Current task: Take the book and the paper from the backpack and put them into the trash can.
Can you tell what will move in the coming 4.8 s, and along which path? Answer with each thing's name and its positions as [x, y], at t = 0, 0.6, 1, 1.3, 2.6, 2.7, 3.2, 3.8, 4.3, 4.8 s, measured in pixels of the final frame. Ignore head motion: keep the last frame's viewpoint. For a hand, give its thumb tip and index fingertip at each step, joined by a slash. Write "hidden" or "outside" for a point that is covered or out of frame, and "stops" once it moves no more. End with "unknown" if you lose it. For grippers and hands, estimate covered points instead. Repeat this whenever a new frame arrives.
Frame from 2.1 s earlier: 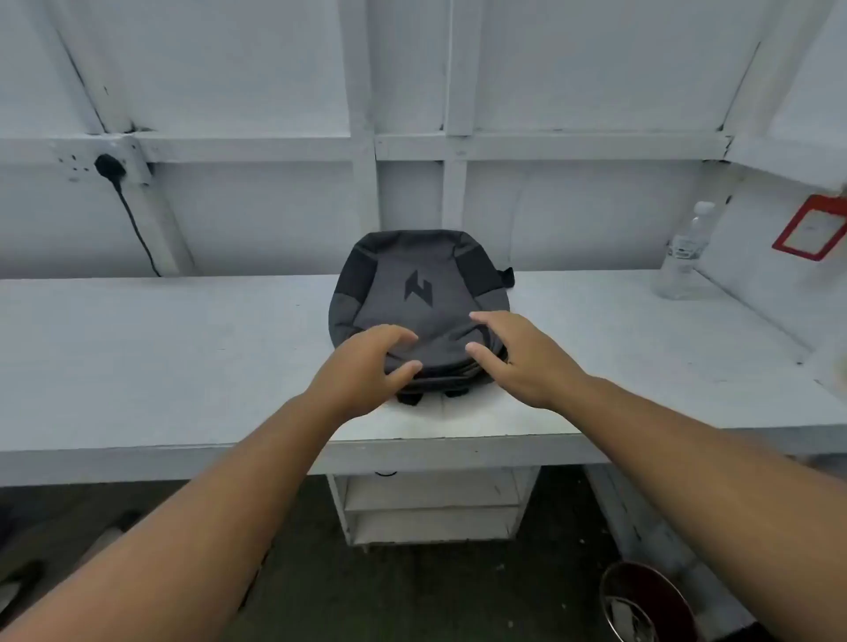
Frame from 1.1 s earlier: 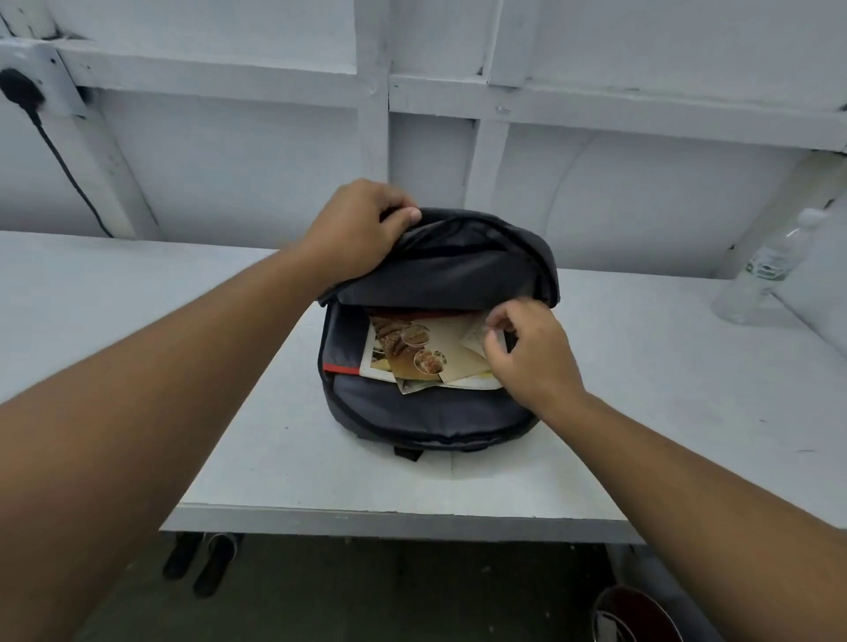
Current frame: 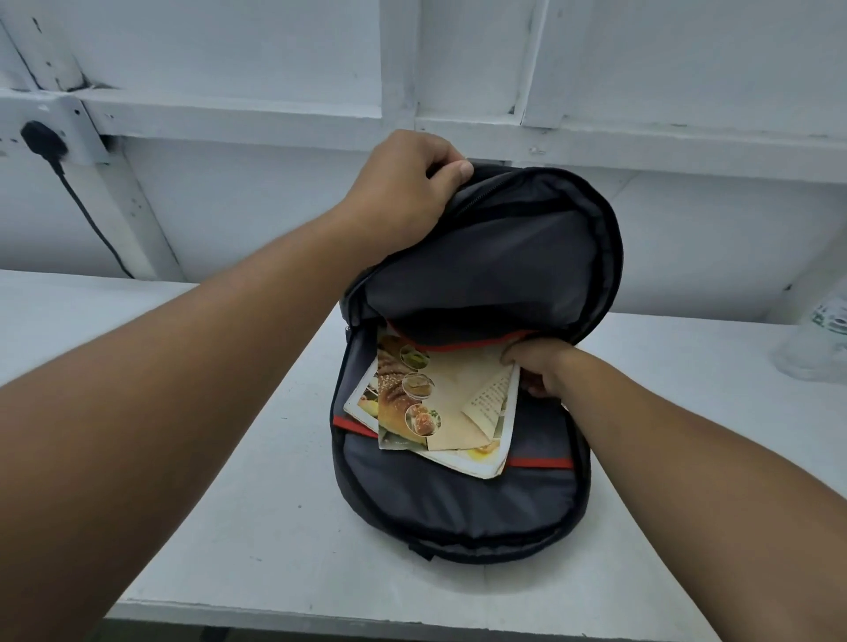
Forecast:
dark grey backpack: [470, 364] [458, 349] [457, 333] [365, 420] [518, 460] [518, 460] hidden hidden hidden hidden
recipe book with loose paper: [437, 404] [450, 435] [488, 565] [562, 641] outside outside outside outside outside outside
left hand: [464, 159]/[466, 180] [434, 152]/[440, 176] [423, 218]/[427, 238] [410, 302]/[401, 304] outside outside outside outside outside outside
right hand: [503, 364]/[506, 358] [522, 436]/[516, 418] [583, 544]/[562, 527] [722, 594]/[707, 566] outside outside outside outside outside outside

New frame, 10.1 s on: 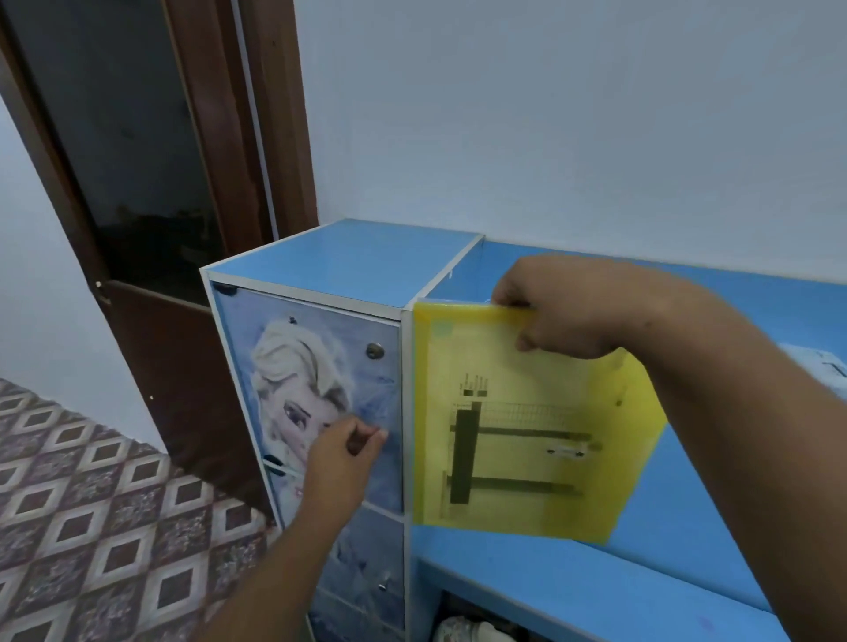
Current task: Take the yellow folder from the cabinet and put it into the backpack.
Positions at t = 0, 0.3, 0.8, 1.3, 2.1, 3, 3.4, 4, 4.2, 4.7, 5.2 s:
cabinet door with Elsa picture: [315, 397] [293, 395] [293, 395] [293, 395] hidden hidden hidden hidden hidden hidden hidden
yellow folder: [529, 421] [506, 451] [527, 434] [687, 413] outside hidden hidden hidden hidden hidden hidden
left hand: [383, 427]/[373, 446] [442, 450]/[444, 442] [472, 442]/[462, 416] [611, 396]/[613, 392] outside unknown
right hand: [520, 336]/[496, 327] [498, 356]/[499, 350] [625, 402]/[596, 388] [800, 404]/[778, 388] outside unknown

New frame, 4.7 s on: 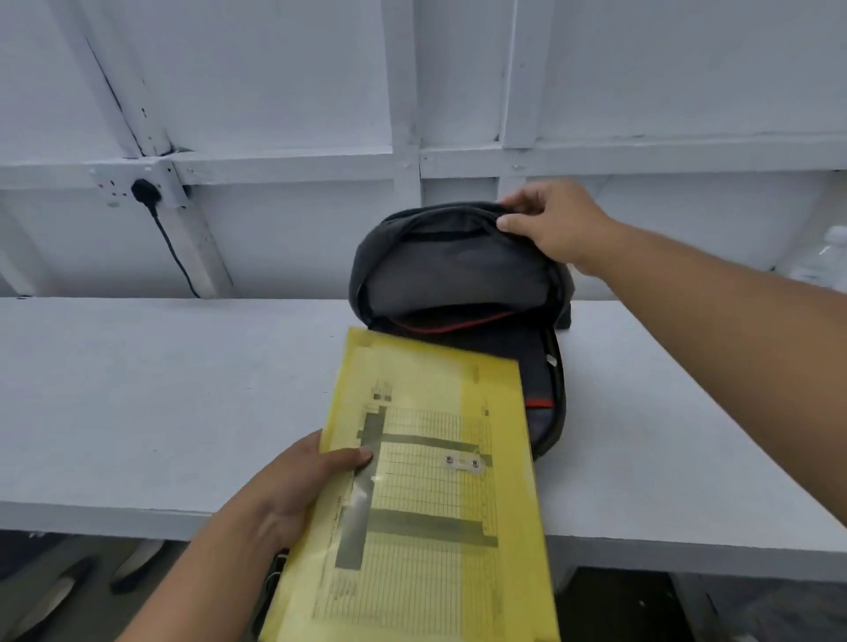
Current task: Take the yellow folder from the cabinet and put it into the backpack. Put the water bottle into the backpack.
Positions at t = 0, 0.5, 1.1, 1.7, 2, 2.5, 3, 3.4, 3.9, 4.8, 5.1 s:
dark grey backpack: [461, 318] [459, 333] [455, 342] [455, 371] [459, 373] [460, 371] [466, 368] stops
yellow folder: [421, 496] [463, 429] [456, 426] [465, 385] [503, 388] stops
left hand: [373, 454]/[379, 446] [422, 390]/[386, 383] [448, 491]/[469, 472] [449, 388]/[464, 387] [462, 387]/[470, 379] [428, 488]/[434, 445] [431, 382]/[430, 349] [471, 339]/[465, 308] [733, 319]/[724, 292] [775, 301]/[774, 288] [792, 304]/[779, 288]
right hand: [496, 223]/[493, 211] [498, 259]/[491, 246] [503, 287]/[496, 276] [507, 322]/[498, 308] [510, 345]/[500, 331] [501, 476]/[494, 461] [504, 352]/[504, 319] [534, 318]/[531, 287] [824, 304]/[824, 278] outside outside

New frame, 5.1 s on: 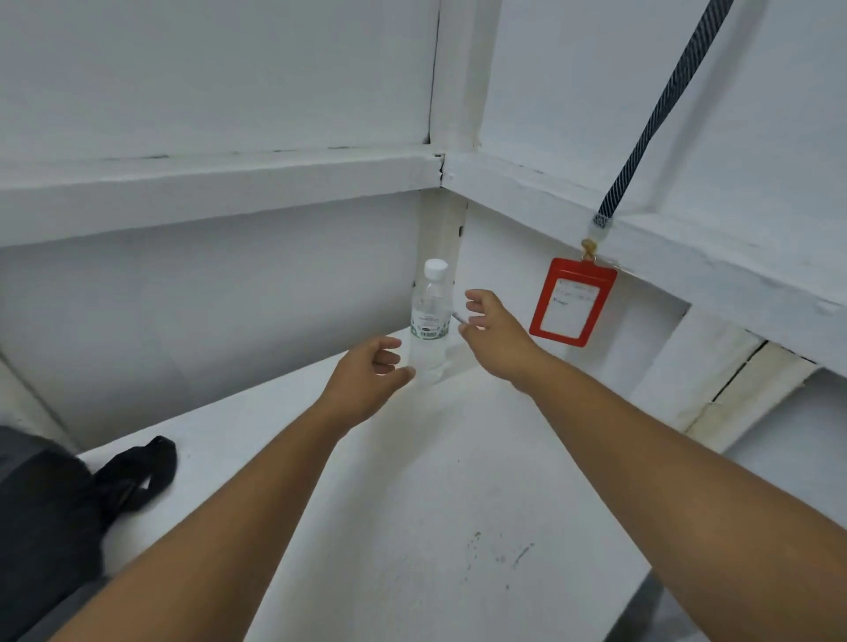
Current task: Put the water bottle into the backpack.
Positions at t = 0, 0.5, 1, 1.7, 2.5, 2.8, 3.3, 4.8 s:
dark grey backpack: [46, 529] [46, 529] [46, 529] [46, 529] [46, 529] outside outside outside
clear water bottle: [430, 322] [420, 313] [391, 333] outside hidden hidden outside outside
left hand: [414, 368]/[401, 345] [435, 349]/[413, 325] [405, 378]/[387, 341] outside unknown
right hand: [464, 322]/[466, 291] [423, 301]/[427, 275] [397, 318]/[404, 281] unknown

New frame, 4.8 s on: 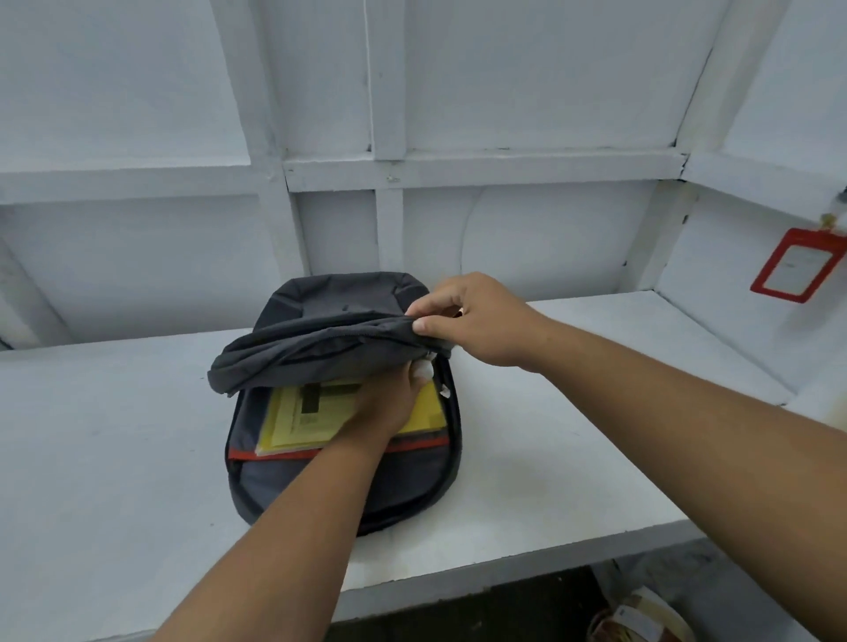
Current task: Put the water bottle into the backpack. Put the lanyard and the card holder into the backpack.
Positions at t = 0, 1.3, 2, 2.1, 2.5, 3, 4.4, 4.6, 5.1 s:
dark grey backpack: [341, 390] [356, 373] stops
lanyard with red card holder: [798, 265] [798, 265] [798, 265] [798, 265] [798, 265] [777, 272] [753, 179] [659, 316] [548, 418]
left hand: [424, 366]/[412, 349] [363, 410]/[352, 367] [654, 292]/[642, 257] [720, 276]/[709, 245] outside outside outside [831, 87]/[827, 111] [597, 119]/[600, 139]
right hand: [417, 321]/[406, 317] [388, 393]/[394, 341] [696, 285]/[712, 247] [768, 270]/[787, 234] outside outside outside outside/[839, 2] [527, 384]/[530, 328]

